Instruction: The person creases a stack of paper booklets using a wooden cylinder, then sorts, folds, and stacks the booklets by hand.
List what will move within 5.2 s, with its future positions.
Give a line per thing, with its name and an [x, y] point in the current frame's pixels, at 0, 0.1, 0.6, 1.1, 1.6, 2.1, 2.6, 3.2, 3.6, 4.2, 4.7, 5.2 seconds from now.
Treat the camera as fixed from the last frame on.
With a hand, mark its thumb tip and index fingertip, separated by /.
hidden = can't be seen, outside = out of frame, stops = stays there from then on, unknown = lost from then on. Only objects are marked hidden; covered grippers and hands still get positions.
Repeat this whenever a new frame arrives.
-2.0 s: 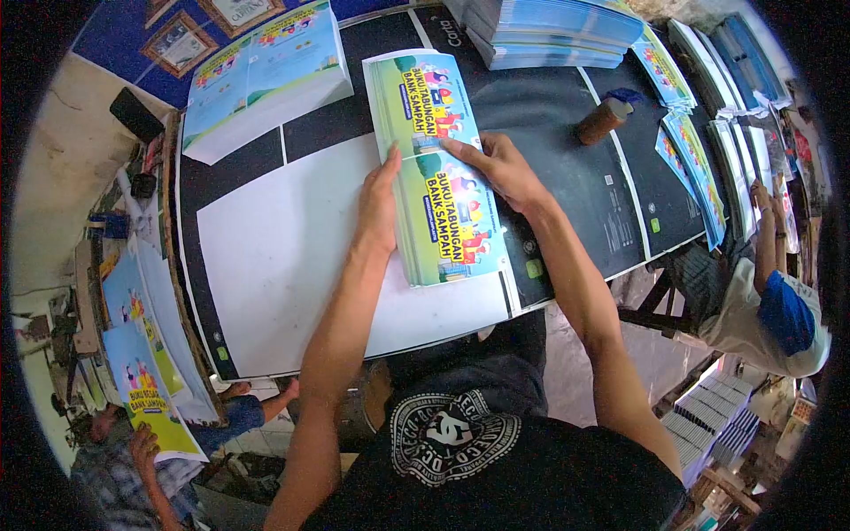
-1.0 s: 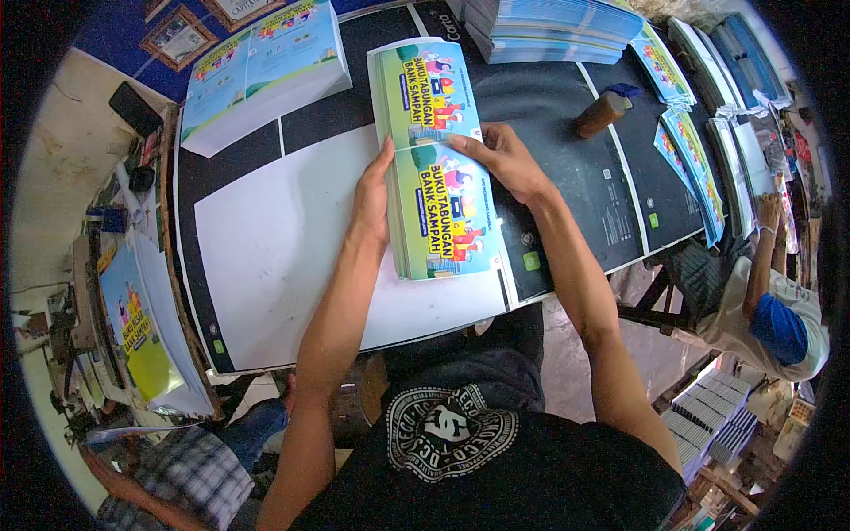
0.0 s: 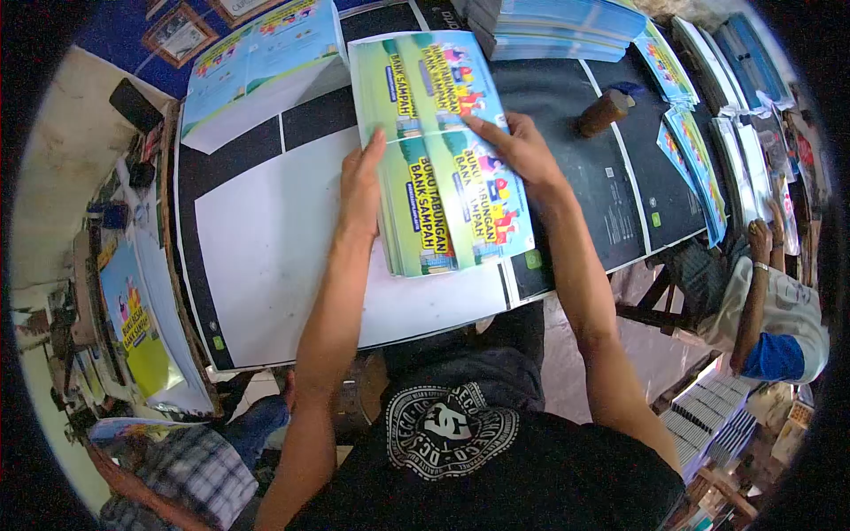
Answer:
stack of colorful folded booklets: [418, 137] [416, 134] [417, 131] [415, 129] [414, 134] [415, 133] [413, 127] [409, 127] [414, 138] [391, 129] stops
colorful folded booklet: [478, 146] [495, 121] hidden hidden hidden hidden hidden hidden hidden hidden hidden hidden
left hand: [383, 129]/[408, 129] [376, 129]/[404, 127] [372, 126]/[401, 126] [369, 125]/[393, 126] [374, 125]/[403, 128] [361, 127]/[394, 123] [365, 123]/[402, 120] [363, 122]/[399, 116] [378, 129]/[402, 128] [371, 132]/[377, 121] [372, 128]/[380, 124] [372, 128]/[385, 125]
right hand: [467, 125]/[465, 132] [499, 107]/[513, 86] [467, 128]/[456, 126] [467, 107]/[455, 142] [439, 124]/[443, 142] [453, 112]/[452, 122] [459, 110]/[452, 122] [449, 112]/[446, 126] [669, 243]/[682, 222] [483, 431]/[485, 424] [495, 403]/[497, 396] [504, 386]/[506, 381]

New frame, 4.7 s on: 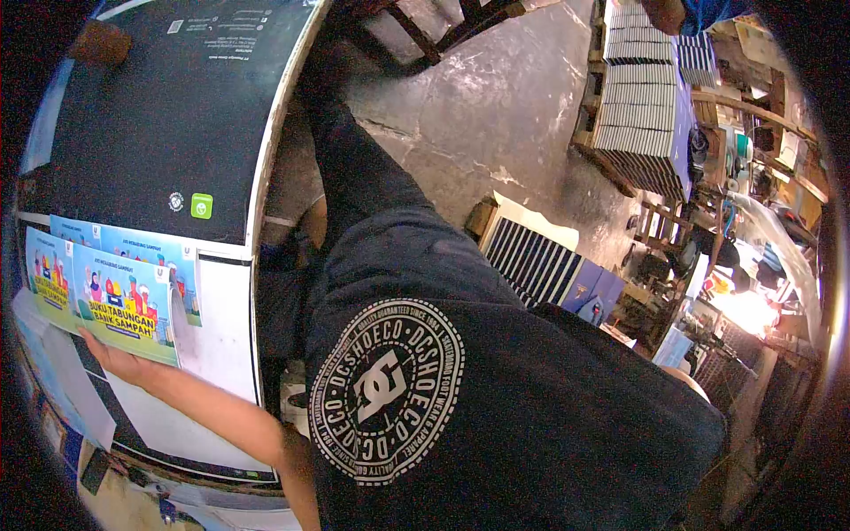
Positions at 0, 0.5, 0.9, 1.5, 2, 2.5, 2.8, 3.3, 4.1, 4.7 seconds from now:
stack of colorful folded booklets: [90, 289] [88, 290] [90, 288] [90, 281] [89, 279] [90, 277] [92, 274] [94, 268] stops
left hand: [83, 325]/[87, 294] [83, 325]/[88, 290] [87, 321]/[90, 289] [85, 318]/[88, 280] [86, 318]/[86, 279] [86, 315]/[90, 271] [88, 317]/[91, 271] [91, 311]/[92, 270] stops
right hand: [421, 247]/[419, 236] [407, 230]/[407, 220] [375, 200]/[376, 189] [282, 124]/[288, 116] [267, 101]/[278, 95] [397, 141]/[403, 137] [444, 170]/[449, 168] [310, 113]/[321, 109] [468, 182]/[473, 184] [470, 222]/[472, 226]

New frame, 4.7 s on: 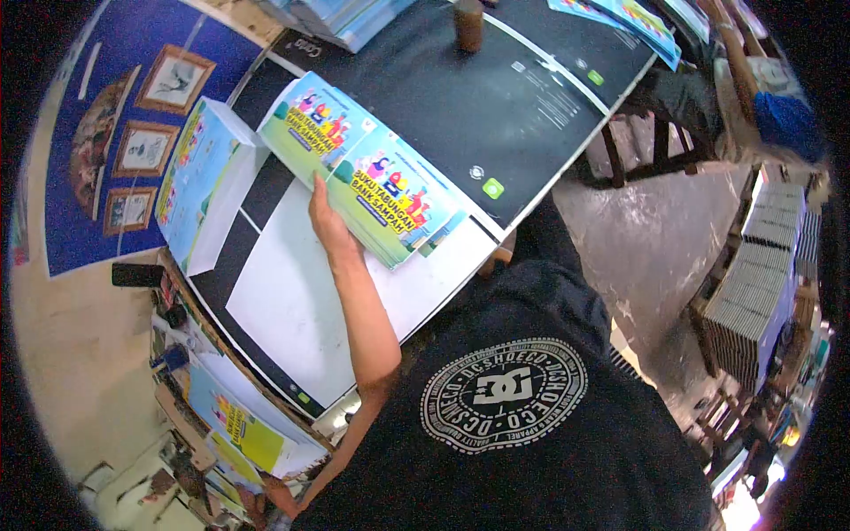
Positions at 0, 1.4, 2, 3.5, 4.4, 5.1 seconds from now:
right hand: [600, 322]/[597, 328] [357, 136]/[365, 135] [363, 136]/[367, 136] [389, 115]/[392, 116] [365, 138]/[377, 148] [371, 138]/[378, 142]

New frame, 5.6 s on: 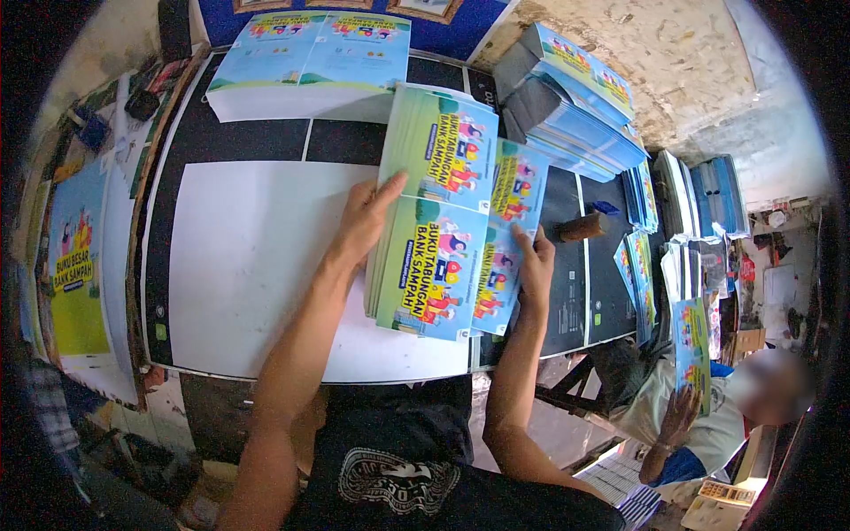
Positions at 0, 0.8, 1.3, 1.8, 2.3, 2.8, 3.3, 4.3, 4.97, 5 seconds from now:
stack of colorful folded booklets: [433, 204] [458, 225] [456, 224] [458, 219] [439, 195] [460, 223] stops
left hand: [407, 175]/[421, 194] [435, 198]/[451, 215] [434, 201]/[435, 209] [431, 193]/[437, 207] [405, 171]/[422, 183] [442, 204]/[453, 217] [438, 202]/[450, 214] [443, 206]/[454, 223] [439, 200]/[449, 219] [438, 200]/[449, 219]
right hand: [517, 227]/[512, 222] [488, 230]/[472, 241] [487, 234]/[475, 236] [496, 227]/[485, 211] [486, 236]/[492, 222] [491, 228]/[471, 235] [491, 234]/[473, 248] [489, 235]/[471, 242] [489, 232]/[473, 234] [488, 231]/[472, 233]

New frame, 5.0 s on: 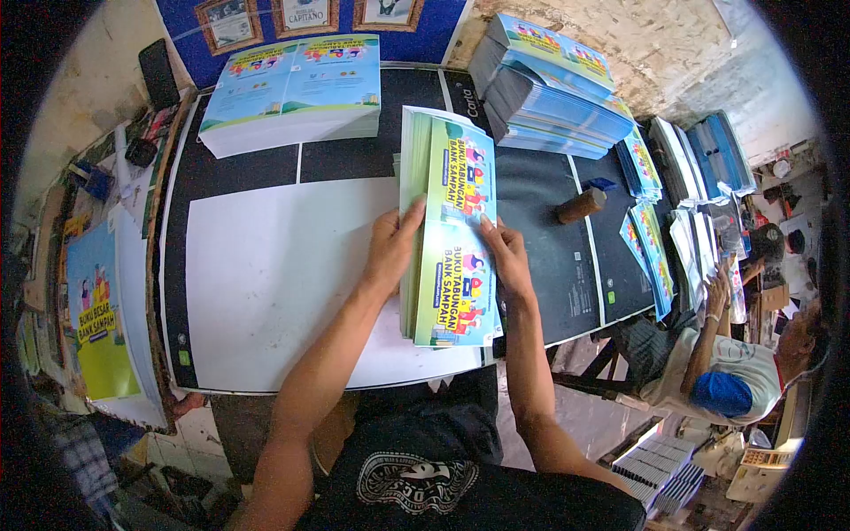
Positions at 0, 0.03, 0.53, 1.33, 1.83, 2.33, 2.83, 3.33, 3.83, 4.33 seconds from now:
stack of colorful folded booklets: [449, 223] [449, 223] [449, 221] [447, 221] [443, 219] [446, 219] [432, 213] [420, 206] [434, 219] [400, 198]
left hand: [422, 200]/[438, 217] [422, 200]/[438, 217] [426, 201]/[439, 218] [425, 203]/[437, 212] [412, 198]/[421, 203] [419, 196]/[429, 206] [401, 191]/[405, 195] [385, 184]/[395, 186] [407, 193]/[409, 194] [362, 175]/[372, 176]
right hand: [479, 224]/[466, 228] [478, 223]/[465, 228] [476, 223]/[465, 225] [473, 228]/[463, 231] [483, 224]/[474, 231] [477, 223]/[469, 229] [486, 222]/[477, 224] [463, 242]/[473, 208] [478, 220]/[456, 221] [466, 230]/[483, 198]

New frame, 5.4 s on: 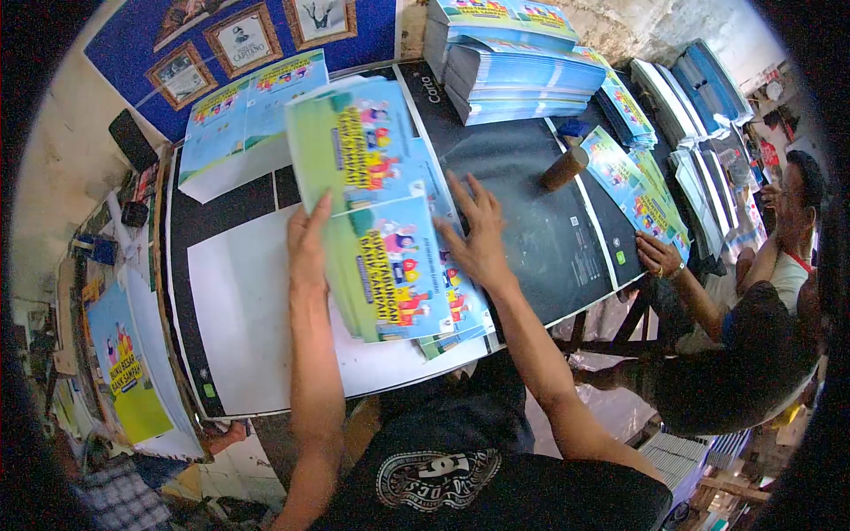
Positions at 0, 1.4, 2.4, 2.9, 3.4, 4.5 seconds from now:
stack of colorful folded booklets: [372, 206] [418, 219] [401, 217] [402, 226] [346, 213] [413, 225]
left hand: [327, 197]/[343, 189] [383, 201]/[407, 207] [361, 197]/[385, 201] [368, 199]/[381, 198] [305, 194]/[325, 189] [376, 199]/[396, 201]
right hand: [438, 219]/[449, 186] [442, 219]/[434, 213] [439, 221]/[437, 212] [430, 231]/[435, 216] [441, 230]/[452, 183] [429, 225]/[431, 218]

